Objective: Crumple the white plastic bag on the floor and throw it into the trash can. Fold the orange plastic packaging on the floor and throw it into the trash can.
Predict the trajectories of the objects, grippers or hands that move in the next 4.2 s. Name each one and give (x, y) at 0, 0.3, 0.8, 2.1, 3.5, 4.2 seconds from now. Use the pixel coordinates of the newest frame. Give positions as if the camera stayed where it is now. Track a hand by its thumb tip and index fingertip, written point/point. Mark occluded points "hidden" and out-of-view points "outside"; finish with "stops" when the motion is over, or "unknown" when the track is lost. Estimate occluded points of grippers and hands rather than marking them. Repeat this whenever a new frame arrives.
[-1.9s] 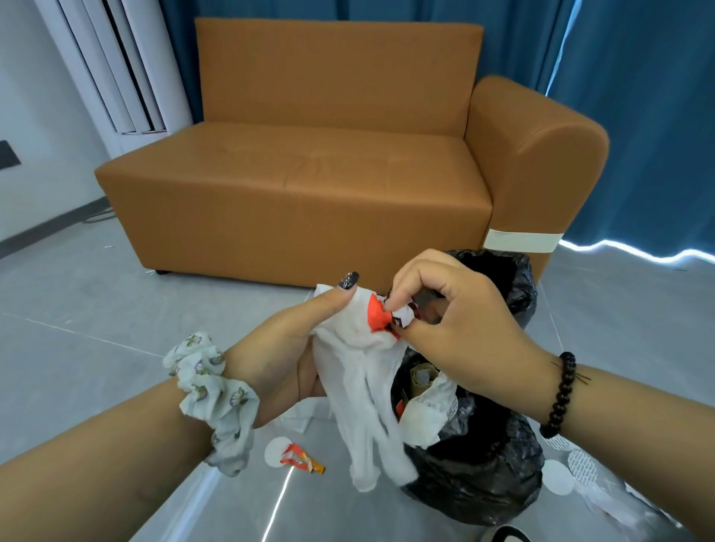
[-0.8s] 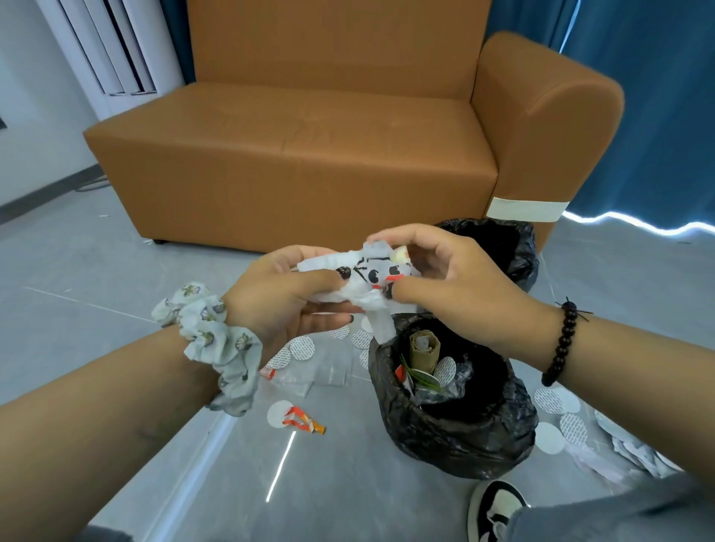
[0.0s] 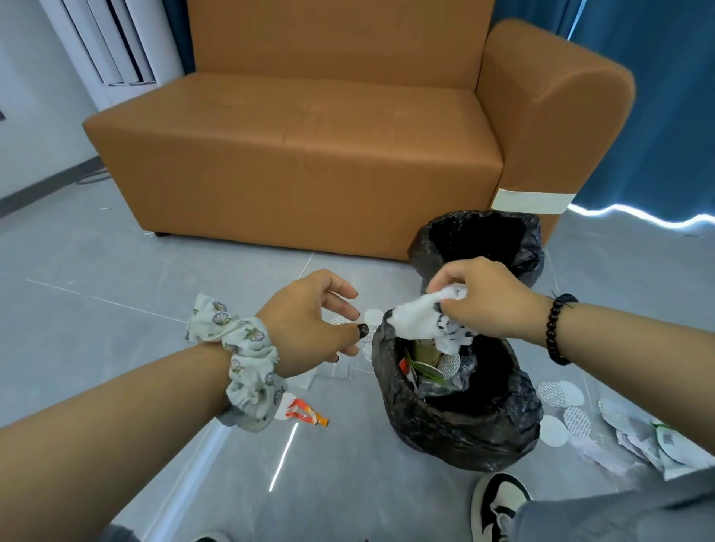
white plastic bag with red print: (430, 317) (450, 361) (439, 393) (439, 360) stops
small orange wrapper: (305, 412) (305, 412) (305, 412) (309, 407) (356, 345) (382, 330)
black trash can with black liner: (458, 397) (458, 397) (458, 397) (458, 397) (442, 344) (426, 356)
left hand: (366, 324)/(360, 297) (359, 347)/(361, 318) (343, 358)/(346, 335) (296, 406)/(289, 391) (348, 354)/(353, 340) (365, 345)/(368, 331)
right hand: (444, 299)/(429, 296) (460, 346)/(456, 333) (439, 388)/(438, 373) (400, 359)/(395, 365) (405, 371)/(422, 367) (390, 340)/(385, 311)

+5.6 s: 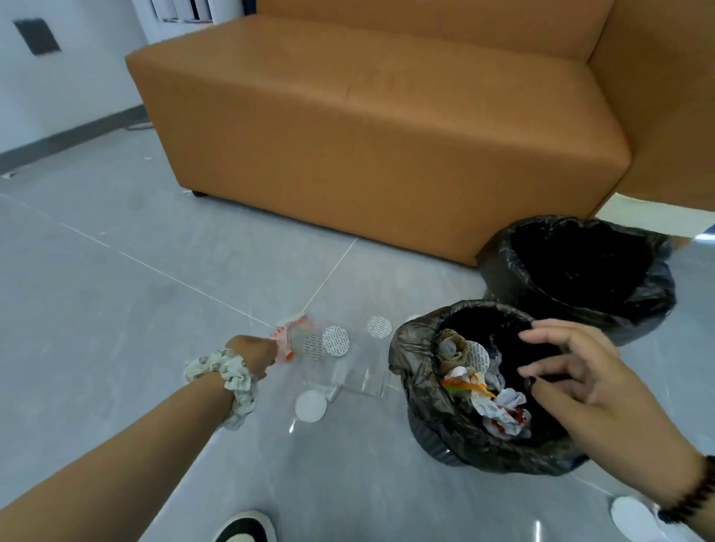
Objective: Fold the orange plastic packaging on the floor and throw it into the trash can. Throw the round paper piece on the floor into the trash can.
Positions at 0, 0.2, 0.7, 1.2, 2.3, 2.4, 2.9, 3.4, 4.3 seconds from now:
orange and white plastic packaging: (287, 339) (309, 341) (544, 407) (598, 325) (516, 337) (494, 319) (498, 341) (500, 394) (467, 391)
left hand: (275, 355)/(277, 357) (302, 330)/(303, 334) (484, 269)/(511, 287) (394, 125)/(414, 166) (503, 243)/(505, 274) (457, 289)/(469, 259) (454, 376)/(432, 338) (420, 392)/(419, 329) (275, 394)/(281, 387)
right hand: (531, 384)/(515, 347) (557, 388)/(537, 361) (526, 378)/(482, 265) (551, 314)/(542, 250) (584, 305)/(579, 328) (576, 310)/(550, 303) (536, 330)/(538, 304) (520, 378)/(517, 381) (406, 314)/(412, 326)

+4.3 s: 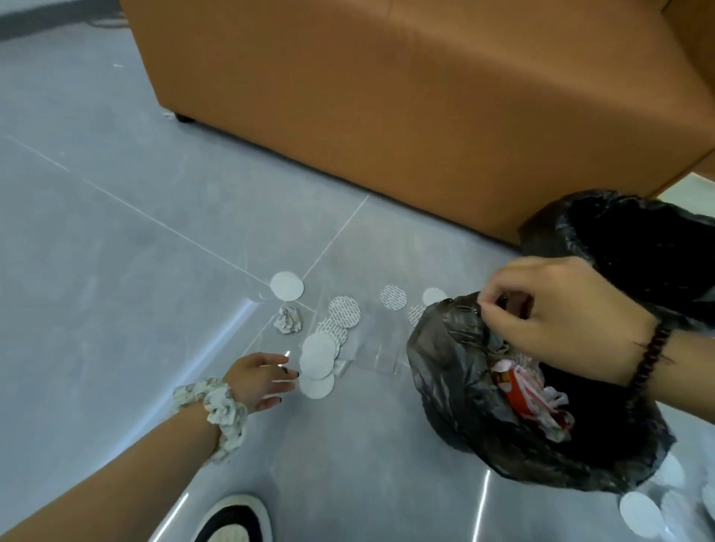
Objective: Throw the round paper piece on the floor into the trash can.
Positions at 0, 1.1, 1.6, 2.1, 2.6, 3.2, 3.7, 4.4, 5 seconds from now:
stack of white round paper pieces: (318, 354) (282, 414) (267, 418) (243, 420) (246, 420) (239, 426) (240, 428) (250, 425) (249, 421)
white round paper piece: (317, 384) (307, 397) (303, 414) (300, 412) (264, 430) (257, 434) (260, 437) (270, 432) (271, 425)
printed round paper piece: (332, 332) (332, 332) (332, 332) (332, 332) (332, 332) (282, 398) (282, 408) (282, 408) (310, 438)
printed round paper piece: (344, 312) (344, 312) (344, 312) (344, 312) (344, 312) (344, 312) (311, 361) (323, 392) (328, 437)
left hand: (282, 372)/(290, 365) (276, 418)/(276, 405) (260, 408)/(256, 418) (230, 415)/(244, 400) (253, 421)/(249, 412) (244, 424)/(242, 416) (246, 427)/(244, 419) (254, 425)/(253, 415) (253, 419)/(250, 409)
right hand: (483, 304)/(486, 319) (297, 409)/(293, 402) (315, 394)/(322, 380) (306, 424)/(311, 408) (320, 379)/(318, 367) (314, 408)/(303, 397) (310, 380)/(318, 346) (330, 397)/(335, 394) (333, 433)/(329, 419)

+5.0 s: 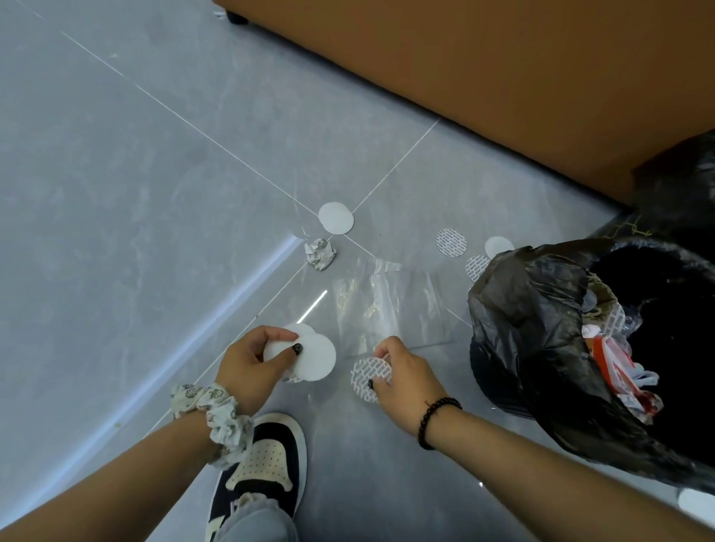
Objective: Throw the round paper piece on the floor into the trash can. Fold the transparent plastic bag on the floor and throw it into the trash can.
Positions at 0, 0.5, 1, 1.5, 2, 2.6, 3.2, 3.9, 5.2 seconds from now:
stack of white round paper pieces: (292, 349) (475, 326) (635, 368) stops
white round paper piece: (314, 356) (512, 340) hidden hidden hidden hidden hidden hidden hidden
printed round paper piece: (370, 377) outside (635, 377) stops
large transparent plastic bag: (393, 310) (393, 310) (393, 310) (393, 310) (411, 318) hidden hidden hidden hidden
left hand: (296, 347)/(294, 337) (475, 311)/(478, 284) (592, 358)/(608, 301) (385, 385)/(379, 358) (352, 379)/(360, 338) unknown
right hand: (376, 373)/(372, 359) outside outside (656, 446)/(634, 398) (646, 463)/(624, 405) unknown

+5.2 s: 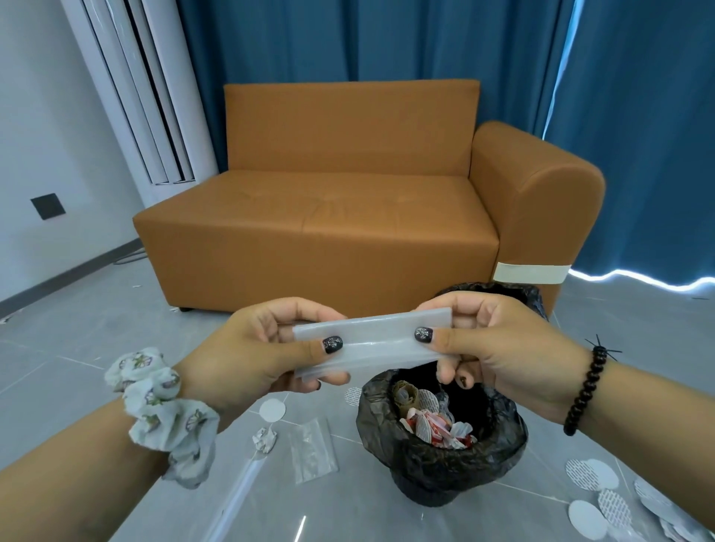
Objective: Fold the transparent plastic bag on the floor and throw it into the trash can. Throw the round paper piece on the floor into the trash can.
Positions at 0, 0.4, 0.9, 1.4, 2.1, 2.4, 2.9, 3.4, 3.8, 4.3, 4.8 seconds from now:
black trash can with black liner: (440, 436) (440, 436) (440, 436) (440, 436) (444, 424) (446, 433) (447, 434) (444, 431) (413, 409) (312, 332) (307, 339)
large transparent plastic bag: (374, 340) (377, 328) (377, 342) (390, 362) (453, 357) (442, 377) (428, 378) (438, 411) (290, 325) stops
left hand: (347, 356)/(349, 332) (316, 336)/(356, 329) (353, 366)/(354, 348) (388, 389)/(398, 397) (389, 400)/(374, 394) (397, 419)/(380, 416) (398, 425)/(387, 422) (397, 425)/(395, 429) (359, 400)/(356, 404) (289, 349)/(289, 351) (287, 345)/(297, 361)
right hand: (417, 344)/(406, 326) (439, 329)/(409, 319) (413, 321)/(413, 318) (393, 332)/(392, 335) (456, 327)/(458, 315) (436, 351)/(438, 338) (423, 355)/(426, 343) (431, 384)/(433, 381) (418, 350)/(407, 337) (406, 397)/(405, 383) (360, 416)/(363, 393)

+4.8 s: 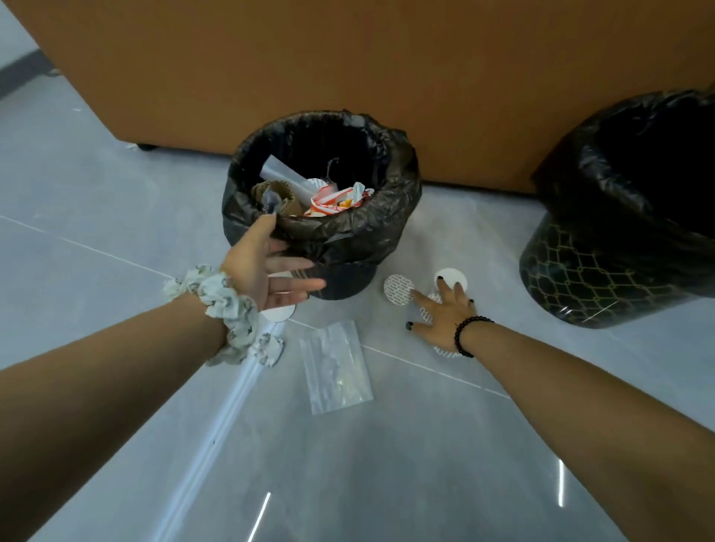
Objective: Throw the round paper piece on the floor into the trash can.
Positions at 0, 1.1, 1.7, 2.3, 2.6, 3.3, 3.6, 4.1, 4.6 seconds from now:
small transparent plastic bag: (335, 367) (354, 363) (461, 384) (455, 466) (447, 464) (449, 445) (454, 434) (454, 343) (461, 279)
crumpled paper ball: (267, 350) (318, 394) hidden hidden hidden hidden hidden (320, 449) (320, 449)
cluster of round paper pieces: (432, 307) (461, 417) stops
left hand: (280, 219)/(304, 246) (334, 415)/(331, 376) (473, 427)/(432, 336) (406, 445)/(427, 435) (377, 456)/(420, 454) (383, 442)/(416, 443) (393, 438)/(403, 428) (335, 307)/(343, 313) (302, 223)/(319, 248)
right hand: (408, 324)/(412, 288) (366, 387)/(373, 362) (499, 416)/(482, 370) (520, 481)/(477, 444) (530, 487)/(514, 464) (514, 439)/(496, 431) (498, 426)/(478, 410) (501, 342)/(501, 316) (499, 268)/(518, 250)

